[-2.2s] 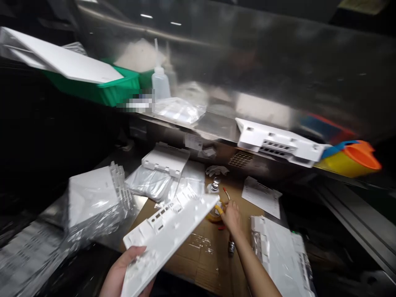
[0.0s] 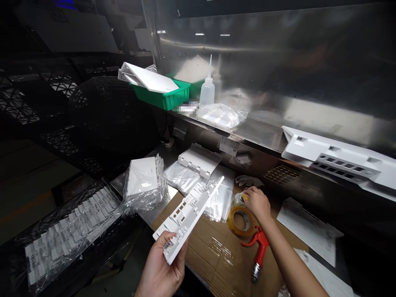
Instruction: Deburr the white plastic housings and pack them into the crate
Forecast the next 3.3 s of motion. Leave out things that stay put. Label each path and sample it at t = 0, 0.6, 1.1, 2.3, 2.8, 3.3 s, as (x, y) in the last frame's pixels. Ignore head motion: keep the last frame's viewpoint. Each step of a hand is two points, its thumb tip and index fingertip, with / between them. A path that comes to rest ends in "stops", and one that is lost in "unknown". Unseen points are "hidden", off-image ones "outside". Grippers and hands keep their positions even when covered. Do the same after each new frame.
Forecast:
white plastic housing: (188, 216) (189, 221) hidden (195, 224) (242, 269) outside
small white wiping cloth: (243, 198) (212, 214) (213, 214) (239, 219) stops
left hand: (177, 233)/(187, 222) (185, 238)/(188, 221) unknown
right hand: (247, 196)/(243, 196) (217, 225)/(211, 220) (218, 220)/(213, 216) (245, 216)/(244, 212) unknown

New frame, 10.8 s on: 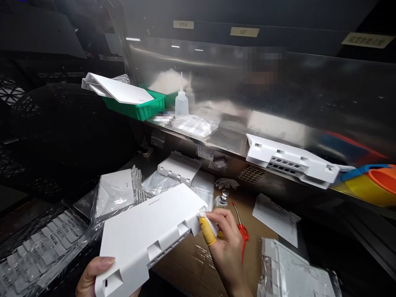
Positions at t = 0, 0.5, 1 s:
white plastic housing: hidden (151, 241) (152, 251)
small white wiping cloth: (203, 214) (190, 235) (232, 223)
right hand: (208, 223)/(204, 217) (195, 240)/(190, 237) (231, 232)/(232, 229)

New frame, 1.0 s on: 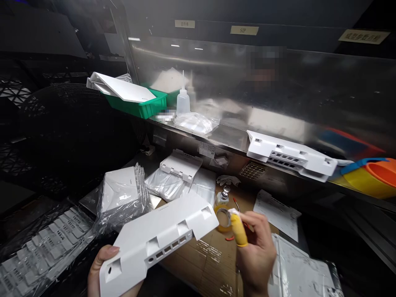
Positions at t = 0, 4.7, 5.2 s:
white plastic housing: (158, 241) (173, 235) (178, 240)
small white wiping cloth: (234, 214) (260, 222) (235, 218)
left hand: (124, 249)/(133, 224) (116, 258)/(126, 250) unknown
right hand: (233, 221)/(234, 219) (252, 220)/(259, 215) (234, 218)/(224, 215)

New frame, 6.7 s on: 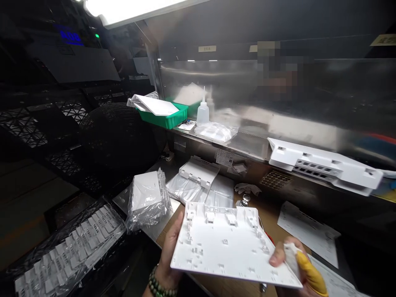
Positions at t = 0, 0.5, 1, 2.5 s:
white plastic housing: (229, 243) (209, 219) (210, 220) (204, 248)
small white wiping cloth: (292, 256) (208, 257) (193, 266) (244, 210)
left hand: (180, 214)/(200, 208) (194, 206)/(213, 202) (192, 207)/(212, 203) (180, 247)/(182, 223)
right hand: (289, 252)/(282, 251) (219, 263)/(212, 254) (199, 268)/(193, 262) (258, 220)/(252, 213)

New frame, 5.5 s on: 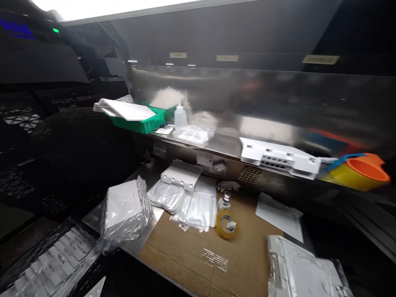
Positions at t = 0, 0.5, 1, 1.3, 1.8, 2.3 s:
white plastic housing: hidden hidden (230, 273) (275, 292) (270, 284) hidden

